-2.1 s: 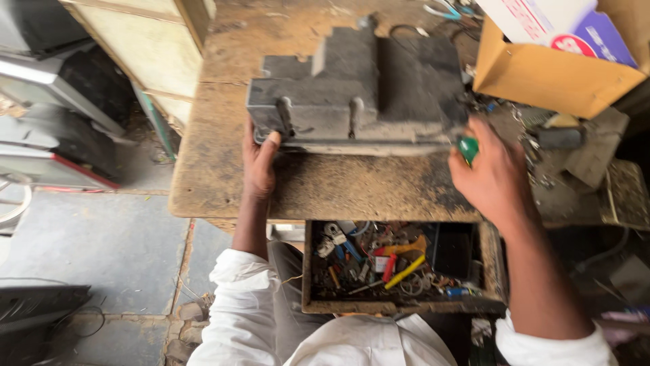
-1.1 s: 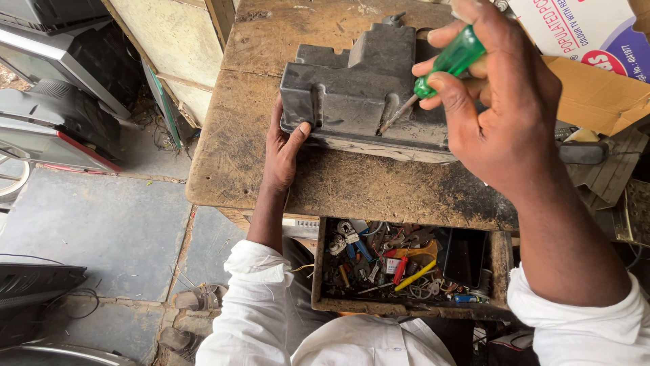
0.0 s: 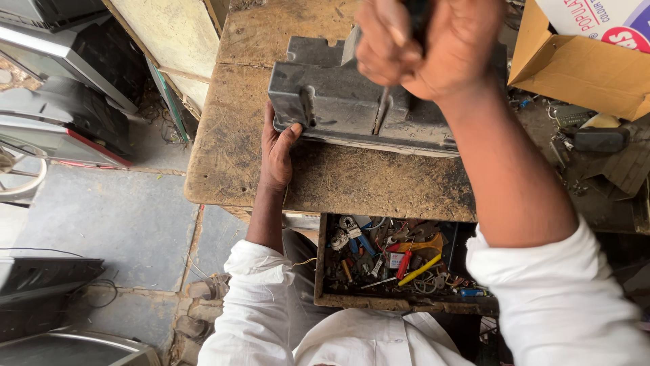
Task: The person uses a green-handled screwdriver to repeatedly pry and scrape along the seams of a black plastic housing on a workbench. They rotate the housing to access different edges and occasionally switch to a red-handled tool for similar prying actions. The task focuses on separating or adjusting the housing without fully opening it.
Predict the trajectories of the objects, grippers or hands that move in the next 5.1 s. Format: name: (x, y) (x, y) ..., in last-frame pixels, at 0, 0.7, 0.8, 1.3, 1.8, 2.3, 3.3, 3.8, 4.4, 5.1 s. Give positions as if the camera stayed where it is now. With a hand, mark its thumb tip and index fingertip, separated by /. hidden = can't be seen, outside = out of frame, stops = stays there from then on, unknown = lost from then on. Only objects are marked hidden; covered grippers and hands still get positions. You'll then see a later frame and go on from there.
green-handled screwdriver: (392, 67) (384, 62) (384, 66) (397, 60) (405, 57) (397, 46) (401, 55) (403, 58) (400, 65) (413, 73)
right hand: outside/(400, 37) (376, 30)/outside (374, 31)/outside (392, 30)/outside (390, 24)/outside (397, 30)/(402, 25) (392, 35)/outside (405, 36)/(406, 14) (386, 60)/outside (408, 60)/(420, 3)

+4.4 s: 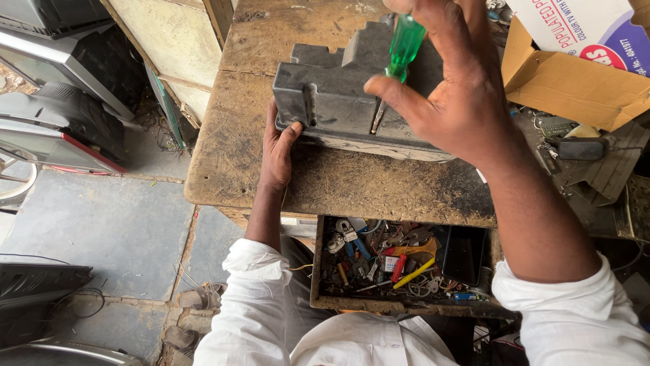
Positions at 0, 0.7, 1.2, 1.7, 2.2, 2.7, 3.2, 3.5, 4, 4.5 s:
green-handled screwdriver: (397, 69) (409, 75) (417, 83) (446, 116) (408, 70) (485, 96) (365, 142) (360, 158) (485, 168) (433, 204)
left hand: (303, 120)/(279, 83) (303, 119)/(279, 82) (302, 119)/(279, 83) (301, 119)/(278, 83) (302, 118)/(277, 86) (303, 119)/(280, 83) (300, 121)/(274, 88) (294, 119)/(272, 90) (291, 119)/(270, 90) (289, 109)/(266, 82)
right hand: (384, 65)/(407, 4) (404, 65)/(416, 11) (399, 88)/(416, 35) (442, 114)/(479, 72) (411, 60)/(437, 6) (462, 99)/(503, 56) (363, 134)/(374, 143) (363, 158)/(372, 161) (457, 161)/(473, 151) (432, 191)/(436, 183)

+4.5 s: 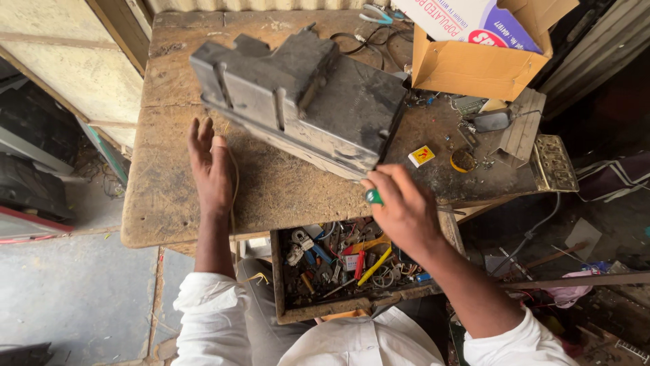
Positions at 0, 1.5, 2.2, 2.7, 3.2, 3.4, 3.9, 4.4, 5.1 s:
black plastic housing: (303, 104) (325, 106) stops
green-handled screwdriver: (374, 195) (337, 111) (331, 113) (332, 116) (328, 114) (323, 108) (321, 113) (320, 113) (328, 111)
left hand: (217, 132)/(190, 110) (318, 190)/(277, 130) (318, 190)/(278, 131) (315, 192)/(277, 133) stops
right hand: (370, 184)/(371, 175) (333, 94)/(361, 42) (322, 95)/(344, 46) (359, 26)/(347, 87) (343, 27)/(342, 80) (339, 20)/(321, 67) (338, 45)/(321, 87) (324, 95)/(323, 72) (332, 96)/(330, 49)

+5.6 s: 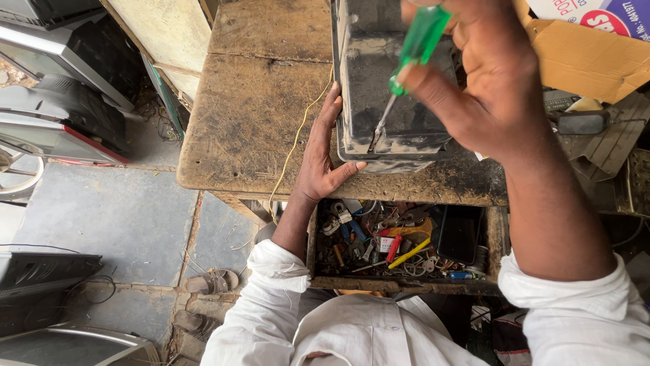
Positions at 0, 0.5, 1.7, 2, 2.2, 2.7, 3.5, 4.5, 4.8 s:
green-handled screwdriver: (401, 79) (402, 79) (416, 85) (411, 82) (409, 85) (415, 89) (442, 113) (395, 238) (395, 236)
right hand: (417, 68)/(437, 4) (419, 61)/(427, 13) (407, 77)/(434, 9) (408, 76)/(443, 1) (415, 78)/(450, 9) (408, 95)/(457, 21) (450, 111)/(496, 56) (390, 274)/(400, 273) (392, 272)/(406, 267)

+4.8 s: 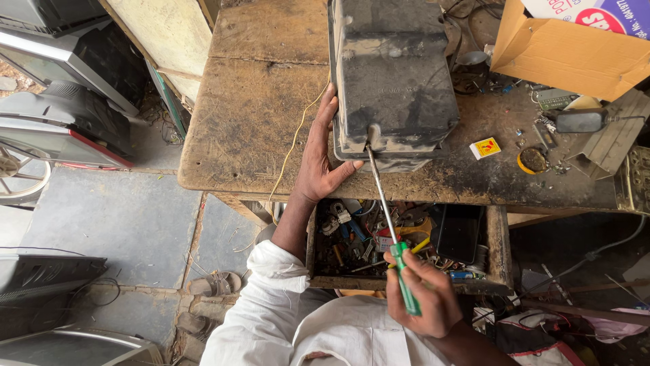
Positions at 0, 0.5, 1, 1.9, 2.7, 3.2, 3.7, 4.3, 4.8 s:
black plastic housing: (392, 74) (392, 76) (392, 74) (394, 78) (394, 76) (393, 134) (393, 160) (380, 87) (380, 87)
green-handled screwdriver: (394, 236) (398, 232) (387, 215) (392, 216) (454, 236) (459, 247) (453, 264) (351, 252) (351, 252)
small red-handled screwdriver: (394, 249) (394, 249) (394, 249) (394, 249) (394, 249) (394, 249) (394, 249) (392, 255) (401, 163)
left hand: (362, 163)/(336, 98) (363, 163)/(335, 98) (365, 158)/(329, 102) (361, 147)/(371, 114) (361, 165)/(363, 143) (366, 163)/(359, 137) (361, 165)/(356, 142) (338, 196)/(317, 172) (365, 190)/(352, 163)
right hand: (391, 273)/(405, 268) (400, 261)/(411, 256) (380, 241)/(389, 220) (389, 239)/(391, 220) (450, 251)/(466, 239) (468, 265)/(480, 253) (476, 273)/(481, 268) (408, 249)/(391, 236) (417, 164)/(420, 148)

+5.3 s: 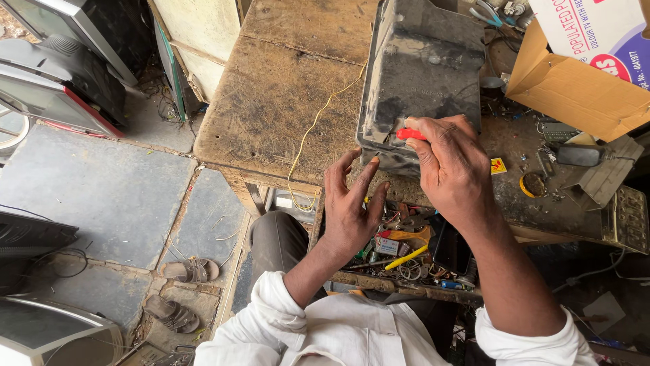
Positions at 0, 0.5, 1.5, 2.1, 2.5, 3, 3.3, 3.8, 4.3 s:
black plastic housing: (424, 81) (424, 81) (424, 81) (424, 81) (431, 81) (432, 80) (429, 85) (424, 102) (424, 102)
small red-handled screwdriver: (409, 134) (417, 130) (413, 133) (411, 134) (412, 135) (419, 135) (451, 141) (515, 165) (434, 226)
left hand: (384, 187)/(376, 160) (383, 183)/(376, 156) (384, 158)/(379, 138) (384, 158)/(384, 139) (382, 160)/(386, 138) (390, 157)/(386, 150) (388, 160)/(386, 149) (391, 182)/(386, 169) (357, 212)/(357, 202)
right hand: (411, 138)/(415, 119) (418, 133)/(426, 116) (412, 137)/(417, 120) (412, 142)/(419, 121) (411, 142)/(417, 122) (418, 138)/(423, 122) (448, 140)/(460, 130) (523, 169)/(548, 155) (436, 228)/(445, 222)

